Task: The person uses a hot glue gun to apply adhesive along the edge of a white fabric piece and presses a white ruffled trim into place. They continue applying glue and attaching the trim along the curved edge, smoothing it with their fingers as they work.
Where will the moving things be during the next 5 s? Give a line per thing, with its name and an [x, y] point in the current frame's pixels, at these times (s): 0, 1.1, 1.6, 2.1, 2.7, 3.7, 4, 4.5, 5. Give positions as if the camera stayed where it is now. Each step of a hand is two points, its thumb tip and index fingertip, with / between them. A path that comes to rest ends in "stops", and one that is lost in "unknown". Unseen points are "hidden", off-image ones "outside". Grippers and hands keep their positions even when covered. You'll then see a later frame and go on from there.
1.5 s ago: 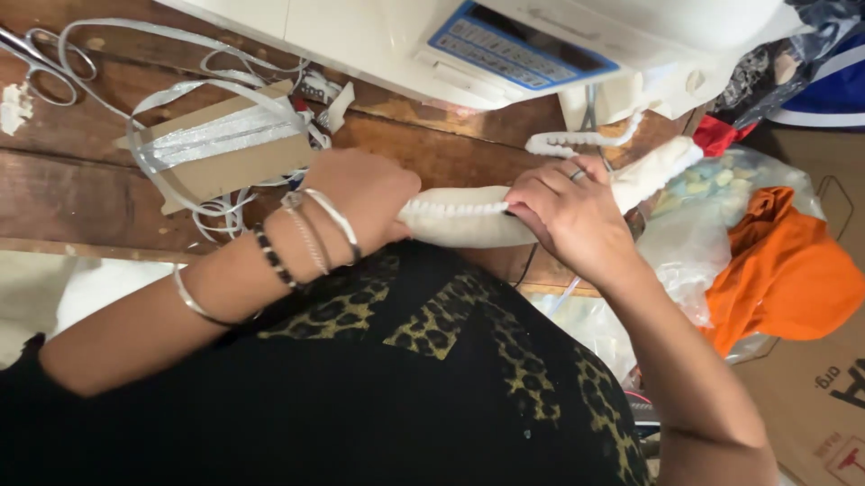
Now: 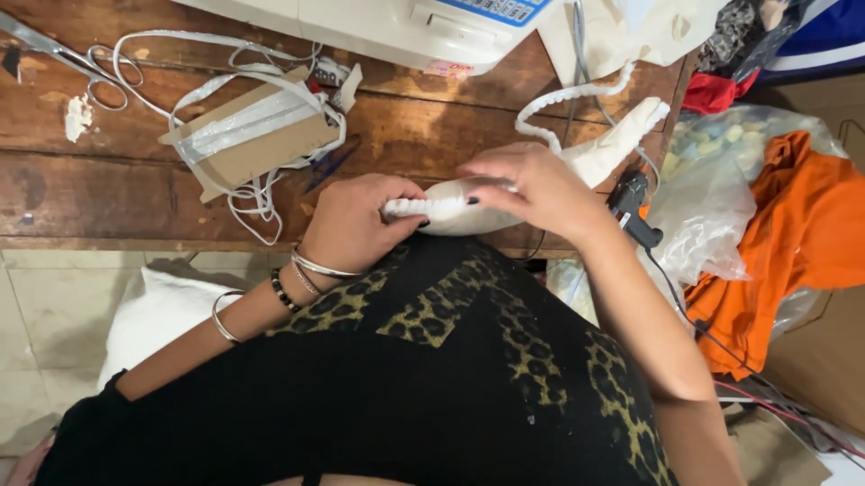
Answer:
white crescent-shaped fabric piece: [473, 216] [476, 221] [560, 168] [502, 202] [512, 177] [586, 208] [612, 211] [618, 258] [649, 280]
white ruffled trim: [432, 205] [427, 197] [450, 195] [489, 180] [552, 153] [660, 206] [667, 215] [666, 254] [686, 284]
black hot glue gun: [631, 205] [631, 205] [631, 205] [631, 205] [631, 205] [675, 229] [763, 303] outside [746, 219]
left hand: [422, 221]/[419, 200] [431, 218]/[431, 187] [447, 222]/[422, 211] [426, 200]/[416, 179] [421, 193]/[420, 127] [542, 269]/[539, 172] [552, 243]/[556, 179] [581, 275]/[586, 193] [599, 264]/[633, 186]
right hand: [467, 199]/[460, 182] [444, 211]/[436, 164] [423, 204]/[423, 194] [574, 130]/[534, 110] [611, 169]/[626, 157] [669, 257]/[694, 225] [713, 296]/[708, 292] outside [745, 237]/[691, 237]

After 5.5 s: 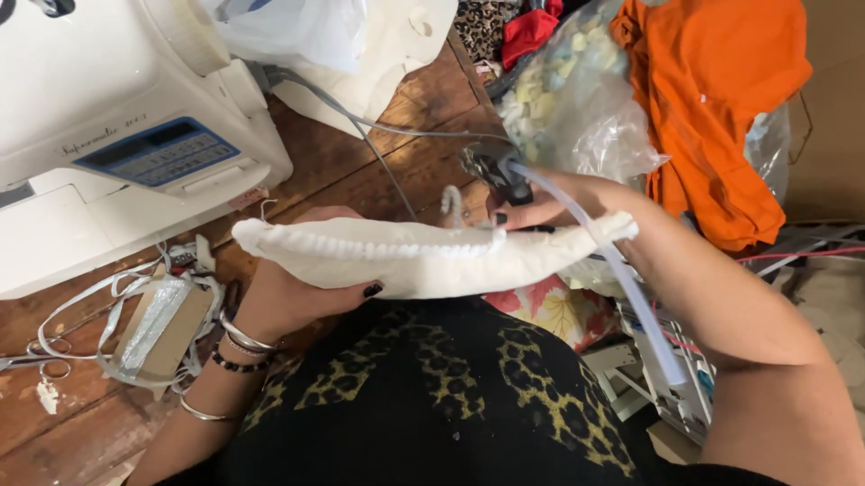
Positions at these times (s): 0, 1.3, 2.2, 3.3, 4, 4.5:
white crescent-shaped fabric piece: [426, 267] [378, 252] [372, 250] [375, 254] [372, 255] [367, 254]
white ruffled trim: [459, 250] [429, 231] [424, 230] stops
black hot glue gun: [500, 175] [567, 278] [526, 265] [511, 271] [525, 268] [548, 258]
left hand: [374, 288]/[359, 215] [370, 304]/[330, 230] [356, 309]/[314, 236] [356, 309]/[308, 238] [356, 311]/[304, 241] [361, 318]/[321, 251]
right hand: [498, 212]/[492, 205] [549, 299]/[547, 305] [505, 281]/[503, 279] [494, 284]/[505, 281] [511, 280]/[520, 282] [529, 271]/[537, 273]

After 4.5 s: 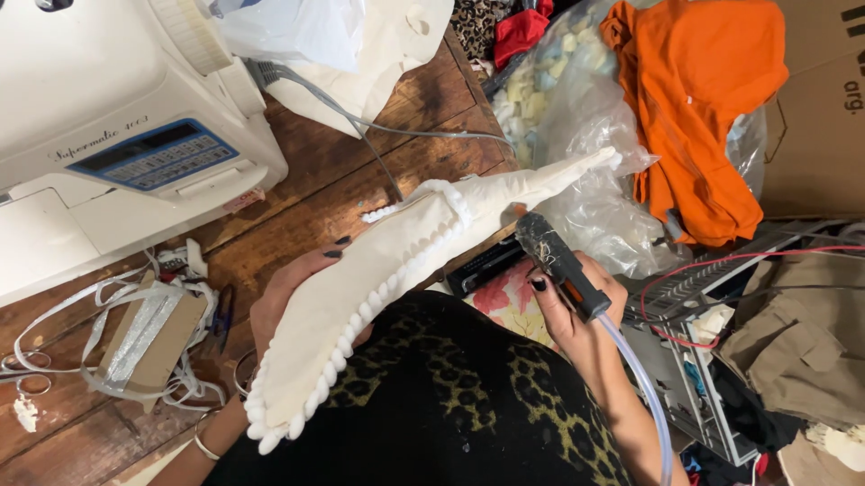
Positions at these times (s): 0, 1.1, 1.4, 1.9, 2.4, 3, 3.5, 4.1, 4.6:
white crescent-shaped fabric piece: [378, 262] [380, 263] [382, 262] [380, 261] [376, 261] [378, 261] [375, 262] [377, 265] [325, 261]
black hot glue gun: [560, 263] [583, 259] [590, 258] [598, 254] [607, 248] [637, 241] [636, 242] [627, 246] [531, 199]
left hand: [373, 327]/[331, 260] [371, 331]/[329, 262] [373, 331]/[331, 262] [372, 331]/[328, 261] [371, 331]/[328, 260] [368, 333]/[327, 262] [368, 333]/[325, 263] [367, 339]/[324, 263] [299, 317]/[236, 264]
right hand: [540, 276]/[546, 277] [558, 272]/[559, 265] [565, 272]/[569, 265] [574, 266]/[582, 261] [585, 255]/[600, 255] [610, 244]/[615, 246] [611, 245]/[621, 248] [599, 249]/[615, 258] [534, 224]/[537, 193]

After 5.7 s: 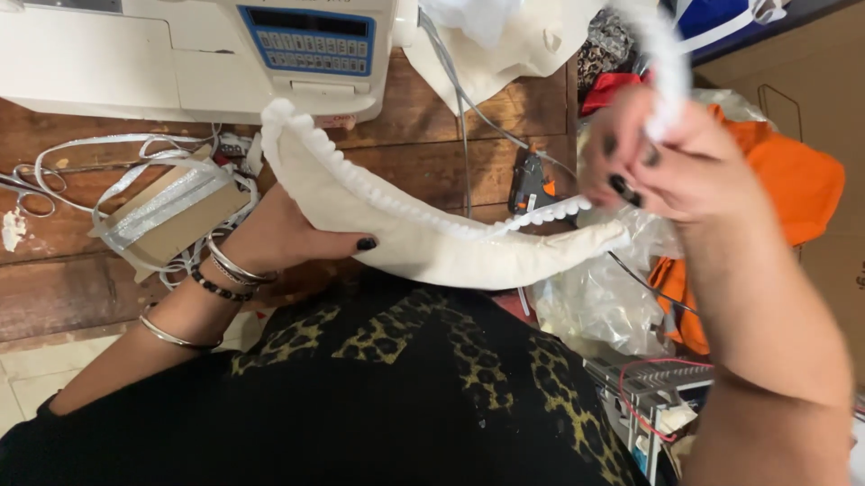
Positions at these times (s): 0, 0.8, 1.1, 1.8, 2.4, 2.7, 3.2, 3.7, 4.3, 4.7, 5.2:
white crescent-shaped fabric piece: [419, 247] [395, 224] [378, 235] [370, 214] [370, 214] [370, 214] [370, 214] [380, 220] [379, 215] stops
white ruffled trim: [520, 221] [482, 204] [444, 185] [436, 163] [420, 138] [412, 130] [422, 148] [438, 147] [441, 153] [450, 153] [454, 146]
left hand: [365, 244]/[362, 185] [356, 196]/[359, 163] [339, 208]/[336, 186] [418, 169]/[406, 173] [428, 152]/[422, 152] [426, 153]/[417, 135] [405, 146]/[397, 162] [416, 186]/[420, 182] [401, 179]/[409, 189] [408, 173]/[420, 180] [410, 182]/[416, 187]
right hand: [623, 175]/[607, 172] [547, 196]/[516, 207] [513, 151]/[485, 153] [455, 117]/[453, 125] [498, 78]/[491, 62] [412, 180]/[416, 173] [409, 164]/[407, 156] [434, 150]/[432, 138] [441, 146]/[438, 133] [445, 150]/[440, 141] [456, 146]/[447, 132]

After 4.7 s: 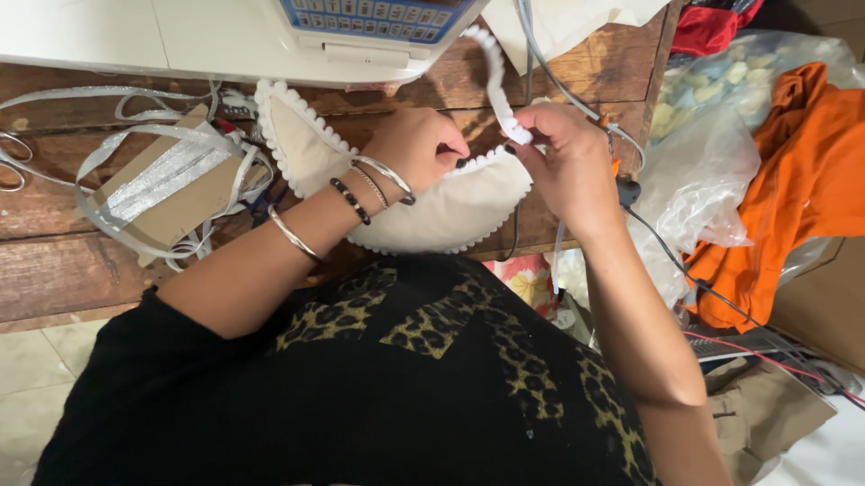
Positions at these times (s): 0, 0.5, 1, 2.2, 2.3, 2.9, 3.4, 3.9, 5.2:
white crescent-shaped fabric piece: [430, 220] [434, 216] [435, 213] [435, 213] [435, 212] [441, 216] [453, 219] [462, 222] [374, 190]
white ruffled trim: [514, 135] [520, 126] [516, 119] [519, 119] [520, 119] [521, 119] [527, 108] [531, 100] [528, 117]
left hand: [455, 147]/[468, 157] [456, 159]/[463, 166] [483, 148]/[488, 150] [488, 152]/[490, 155] [482, 154]/[488, 155] [493, 157]/[492, 145] [488, 146]/[511, 137] [502, 162]/[518, 148] [513, 174]/[511, 153]
right hand: [514, 137]/[512, 129] [526, 131]/[521, 116] [526, 117]/[526, 111] [542, 98]/[538, 89] [541, 99]/[535, 92] [539, 106]/[533, 99] [539, 105]/[533, 102] [539, 101]/[537, 93] [524, 108]/[533, 109]

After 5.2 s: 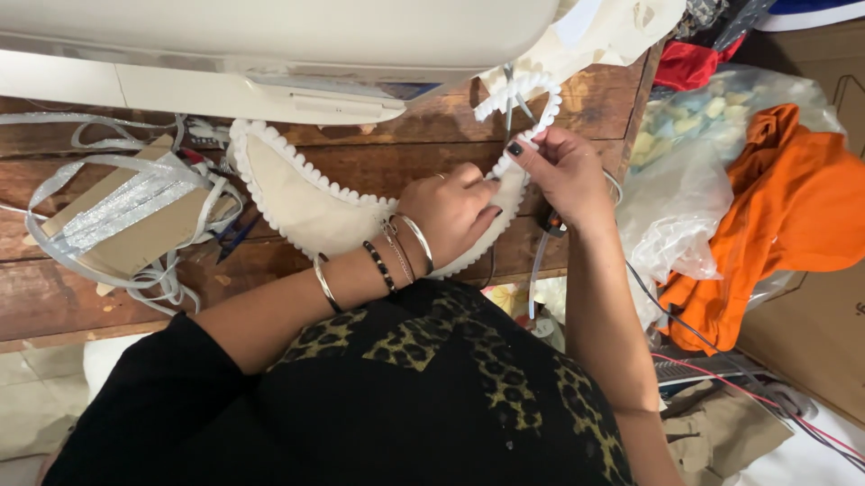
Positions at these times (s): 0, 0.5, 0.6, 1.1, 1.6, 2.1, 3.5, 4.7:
white crescent-shaped fabric piece: [351, 227] [447, 249] [436, 247] [438, 243] [433, 239] [433, 245] [435, 243] [451, 234]
white ruffled trim: [511, 155] [519, 155] [519, 154] [527, 157] [523, 162] [519, 161] [527, 167] [558, 156]
left hand: [493, 211]/[493, 190] [501, 172]/[504, 151] [507, 169]/[502, 156] [507, 171]/[503, 174] [494, 181]/[488, 182] [492, 194]/[491, 191] [472, 199]/[474, 201] [519, 184]/[519, 167]
right hand: [508, 146]/[516, 146] [518, 141]/[528, 150] [522, 142]/[532, 153] [535, 140]/[541, 152] [538, 140]/[539, 153] [536, 142]/[537, 156] [505, 182]/[537, 151] [528, 177]/[556, 136]

